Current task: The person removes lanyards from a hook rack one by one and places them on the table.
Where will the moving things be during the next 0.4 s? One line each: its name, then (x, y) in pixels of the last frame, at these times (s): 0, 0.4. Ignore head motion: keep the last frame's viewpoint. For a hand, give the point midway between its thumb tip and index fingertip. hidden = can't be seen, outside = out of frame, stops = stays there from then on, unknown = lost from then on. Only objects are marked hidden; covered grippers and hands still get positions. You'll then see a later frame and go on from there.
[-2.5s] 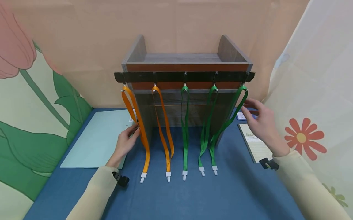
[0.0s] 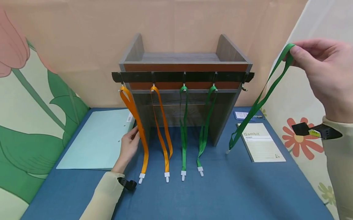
green lanyard: (258, 104) (264, 93)
right hand: (289, 49) (291, 39)

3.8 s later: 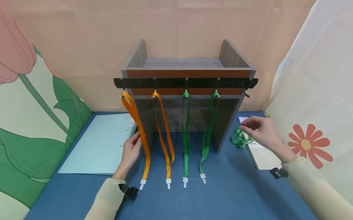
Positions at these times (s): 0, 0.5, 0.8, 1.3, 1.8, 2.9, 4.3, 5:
green lanyard: (208, 136) (208, 136) (208, 136) (208, 136) (215, 136) (265, 107) (293, 120) (277, 141)
right hand: (239, 127) (224, 109) (221, 100) (216, 97) (226, 93) (294, 60) (333, 74) (294, 106)

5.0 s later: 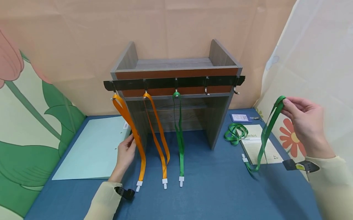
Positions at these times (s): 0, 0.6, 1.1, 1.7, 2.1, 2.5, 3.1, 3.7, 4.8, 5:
green lanyard: (265, 136) (257, 149) (256, 154) (251, 157) (249, 158) (248, 163) stops
green lanyard: (180, 137) (180, 137) (180, 137) (180, 137) (180, 137) (180, 137) (180, 137) (180, 137) (188, 133) (192, 130)
right hand: (281, 101) (268, 127) (261, 143) (250, 152) (249, 155) (246, 147) (206, 124) (177, 98) (190, 90) (199, 84)

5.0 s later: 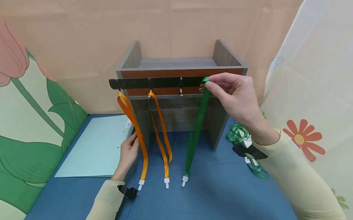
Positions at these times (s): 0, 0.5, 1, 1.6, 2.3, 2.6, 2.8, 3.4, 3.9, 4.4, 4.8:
green lanyard: (196, 130) (218, 115) (237, 98) (248, 98) (254, 106) (256, 115) (253, 125) (241, 148) (232, 157) (224, 165) (222, 167)
right hand: (204, 83) (232, 66) (257, 53) (275, 47) (277, 63) (281, 75) (274, 83) (251, 111) (241, 127) (227, 151) (221, 165)

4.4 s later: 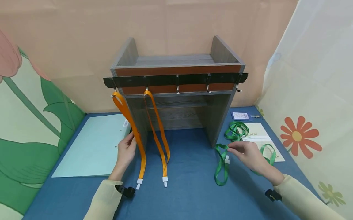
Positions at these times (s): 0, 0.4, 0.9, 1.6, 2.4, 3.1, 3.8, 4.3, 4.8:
green lanyard: (222, 164) (220, 165) (220, 166) (215, 175) stops
orange lanyard: (160, 137) (160, 137) (160, 137) (160, 137) (160, 137) (160, 138) (163, 136) (177, 129) (197, 111)
right hand: (225, 150) (219, 163) (219, 166) (183, 134) (153, 106) (144, 99) (153, 98) (176, 86) (195, 67)

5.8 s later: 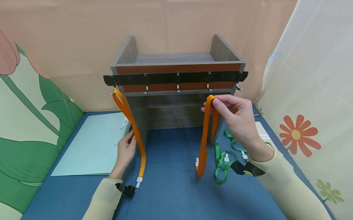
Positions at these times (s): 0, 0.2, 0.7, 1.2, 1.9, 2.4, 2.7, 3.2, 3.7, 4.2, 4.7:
orange lanyard: (206, 137) (205, 147) (204, 160) (198, 163) (197, 169) (197, 172) (197, 172) (197, 172) (194, 174) stops
right hand: (208, 101) (205, 109) (200, 121) (194, 129) (191, 145) (190, 161) (191, 166) (191, 168) (188, 156) (155, 128) (126, 105)

